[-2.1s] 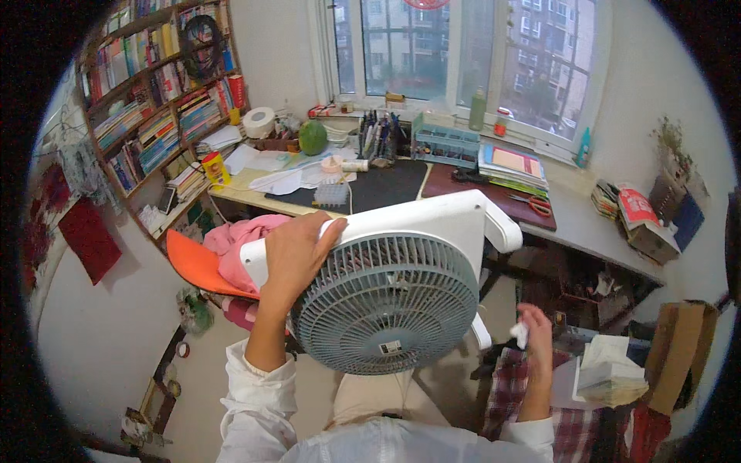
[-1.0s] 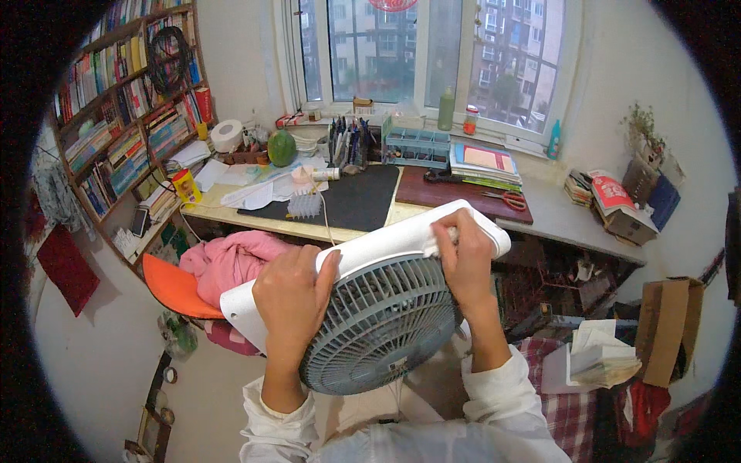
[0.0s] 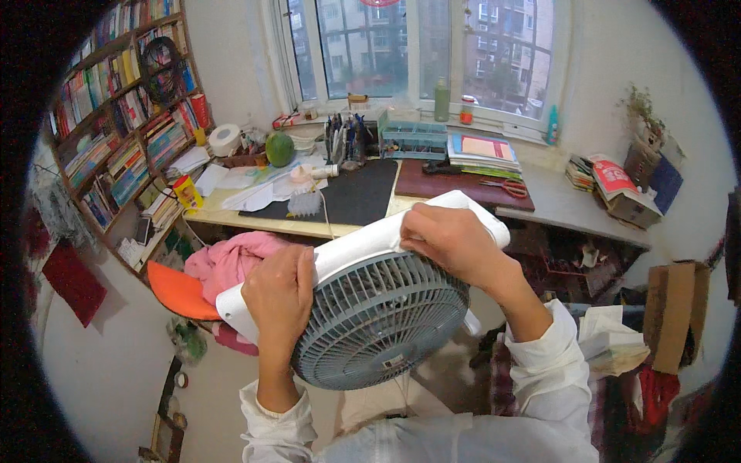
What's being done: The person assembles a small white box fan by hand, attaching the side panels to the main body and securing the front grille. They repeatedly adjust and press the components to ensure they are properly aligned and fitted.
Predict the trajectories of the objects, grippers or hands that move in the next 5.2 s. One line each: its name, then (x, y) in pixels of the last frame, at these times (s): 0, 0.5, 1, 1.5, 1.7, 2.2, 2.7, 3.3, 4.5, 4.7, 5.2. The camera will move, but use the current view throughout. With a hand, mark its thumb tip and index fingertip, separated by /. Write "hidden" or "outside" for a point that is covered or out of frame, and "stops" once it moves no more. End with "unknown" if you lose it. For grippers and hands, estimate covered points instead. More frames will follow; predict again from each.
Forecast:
white box fan with grey grille: (373, 295) (370, 291) (367, 294) (355, 310) (361, 304) (358, 307) (349, 304) (328, 295) (329, 301) (318, 299) (309, 297)
crumpled white tissue: (404, 242) (417, 234) (377, 247) (334, 261) (391, 224) (389, 229) (408, 223) (432, 290) (447, 304) (461, 332) hidden
left hand: (308, 249)/(301, 259) (308, 244)/(301, 259) (314, 243)/(293, 220) (313, 243)/(276, 204) (327, 248)/(321, 227) (344, 246)/(335, 247) (301, 247)/(299, 246) (231, 266)/(234, 268) (211, 274)/(218, 289) (215, 279)/(219, 287) (182, 315)/(193, 310)
right hand: (407, 242)/(412, 232) (427, 237)/(424, 229) (430, 238)/(437, 229) (341, 250)/(348, 240) (382, 221)/(385, 214) (376, 232)/(383, 227) (410, 214)/(413, 206) (423, 284)/(424, 279) (437, 303)/(447, 302) (461, 328)/(459, 327) (442, 295)/(460, 275)

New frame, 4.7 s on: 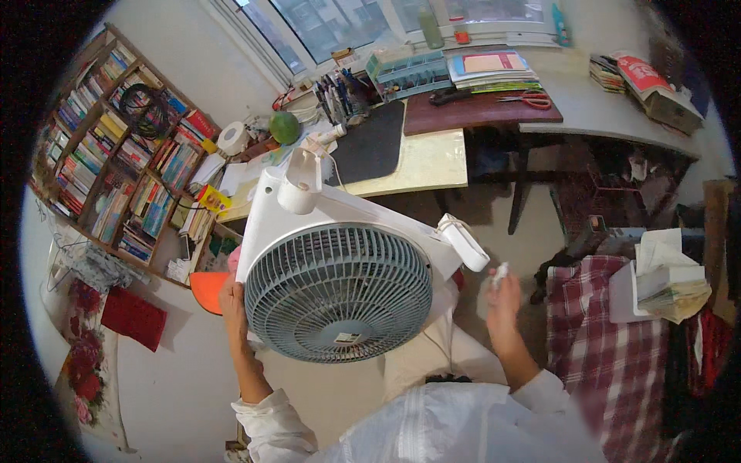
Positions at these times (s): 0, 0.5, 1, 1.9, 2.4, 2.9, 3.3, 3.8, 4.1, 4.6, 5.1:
white box fan with grey grille: (340, 269) (321, 272) (387, 279) (375, 281) (381, 282) (378, 285) (381, 284) (367, 282) (366, 285) (358, 291) (352, 295)
crumpled white tissue: (499, 275) hidden hidden (481, 220) (468, 198) (456, 199) (467, 196) (500, 204) (454, 239) (353, 218) (355, 230)
left hand: (235, 279)/(243, 283) (219, 318)/(228, 311) (307, 321)/(313, 306) (349, 209)/(344, 203) (354, 212)/(349, 207) (346, 217)/(343, 210) (338, 216)/(339, 209) (326, 214)/(332, 211) (326, 217)/(333, 210) (329, 213)/(324, 206) (333, 214)/(326, 206)
right hand: (498, 271)/(496, 270) (464, 239)/(482, 212) (514, 193)/(520, 187) (474, 211)/(479, 208) (461, 197)/(477, 184) (456, 198)/(471, 195) (466, 186)/(475, 192) (474, 189)/(485, 195) (445, 237)/(451, 225) (363, 228)/(362, 218) (376, 235)/(363, 230)

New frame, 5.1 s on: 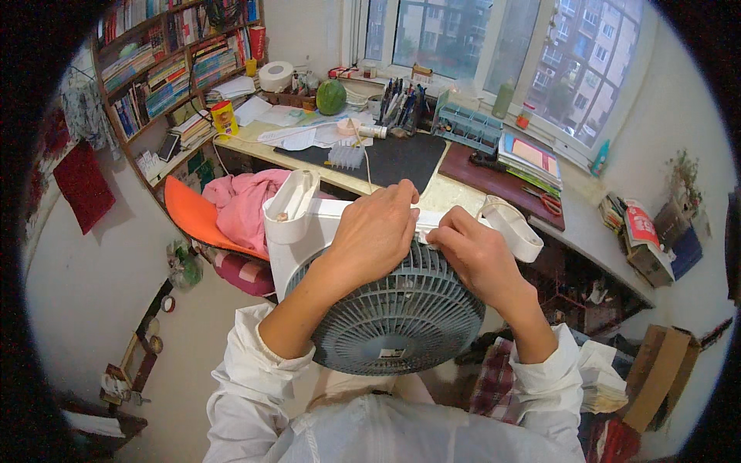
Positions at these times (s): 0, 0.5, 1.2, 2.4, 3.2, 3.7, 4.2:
crumpled white tissue: (427, 236) (422, 240) (464, 255) (475, 286) (438, 255) (469, 274) (478, 302)
left hand: (414, 211)/(407, 200) (409, 213)/(403, 203) (394, 212)/(387, 203) (378, 212)/(370, 208) (396, 219)/(389, 211) (396, 217)/(387, 211) (383, 207)/(373, 202)
right hand: (442, 249)/(438, 240) (441, 253)/(438, 245) (470, 267)/(469, 259) (484, 298)/(485, 286) (454, 267)/(443, 255) (478, 286)/(474, 275) (485, 304)/(482, 299)

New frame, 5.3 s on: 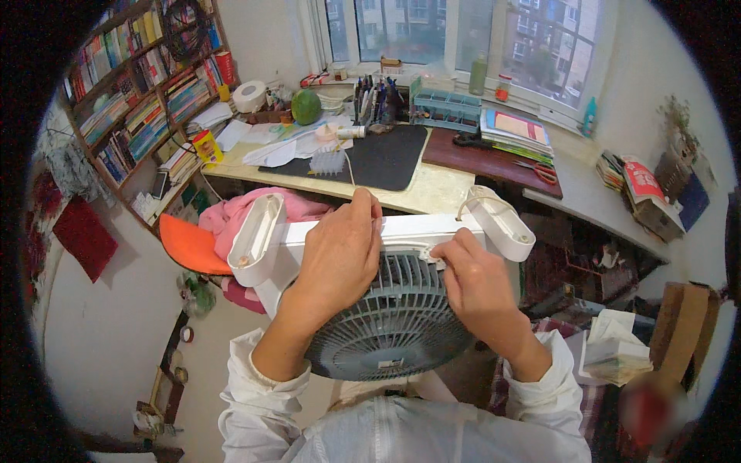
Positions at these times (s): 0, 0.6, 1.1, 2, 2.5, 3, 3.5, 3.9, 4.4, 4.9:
white box fan with grey grille: (384, 294) (379, 292) (365, 290) (371, 298) (351, 301) (369, 286) (361, 287) (369, 287) (359, 303) (369, 302)
crumpled white tissue: (433, 257) (462, 268) (445, 248) (439, 245) (424, 250) (408, 204) (420, 195) (421, 185) (410, 214) (572, 268)
left hand: (376, 221)/(370, 215) (334, 234)/(329, 211) (336, 251)/(331, 215) (351, 271)/(349, 223) (320, 280)/(306, 231) (256, 303)/(224, 280) (290, 253)/(274, 232) (319, 235)/(284, 191) (275, 262)/(269, 245) (239, 287)/(233, 272)
right hand: (450, 266)/(437, 253) (473, 277)/(466, 263) (463, 270)/(453, 255) (459, 257)/(447, 246) (455, 260)/(438, 239) (413, 191)/(411, 190) (421, 186)/(421, 184) (426, 180)/(426, 179) (425, 201)/(420, 197) (589, 214)/(564, 243)

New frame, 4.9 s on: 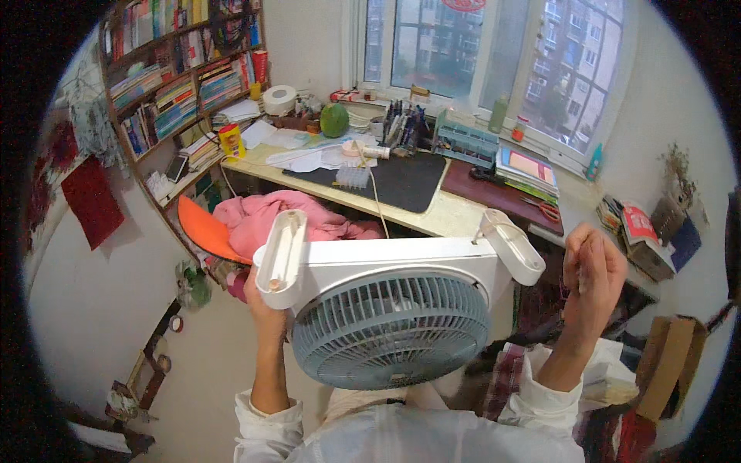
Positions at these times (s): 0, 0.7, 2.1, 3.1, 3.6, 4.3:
white box fan with grey grille: (391, 307) (387, 321) (388, 306) (399, 278) (400, 281) (407, 285)
left hand: (268, 275)/(260, 261) (249, 303)/(252, 292) (305, 327)/(298, 296) (330, 279)/(325, 262) (331, 293)/(327, 281) (340, 303)/(332, 296)
right hand: (594, 234)/(574, 258) (497, 319)/(482, 331) (482, 321)/(476, 299) (472, 298)/(468, 285) (478, 291)/(469, 286) (489, 309)/(473, 309)

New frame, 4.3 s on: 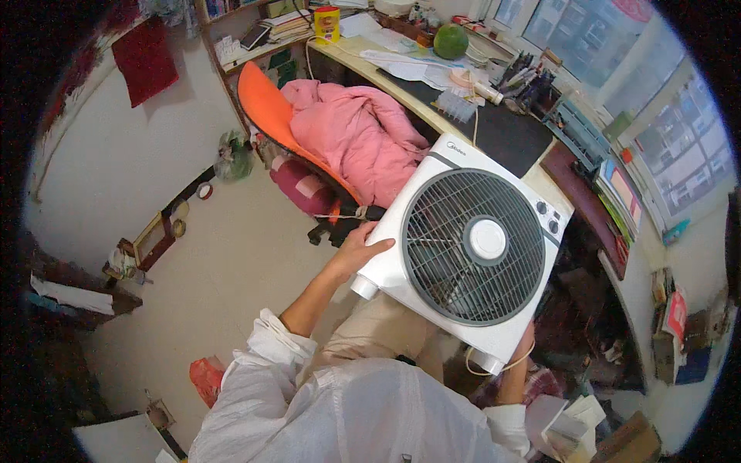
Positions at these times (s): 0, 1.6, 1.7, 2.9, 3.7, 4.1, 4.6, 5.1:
crumpled white tissue: hidden (422, 174) (429, 165) (435, 163) (417, 180) (419, 183) (442, 158) (542, 238)
left hand: (395, 242)/(386, 227) (403, 257)/(387, 227) (404, 257)/(388, 227) (406, 255)/(391, 227) (405, 256)/(389, 227) (405, 254)/(388, 226) (406, 255)/(390, 225) (395, 252)/(380, 222)
right hand: (529, 310)/(514, 301) (426, 167)/(422, 162) (432, 161)/(428, 156) (440, 156)/(435, 154) (420, 178)/(417, 172) (425, 178)/(424, 174) (451, 164)/(451, 160) (543, 236)/(545, 235)

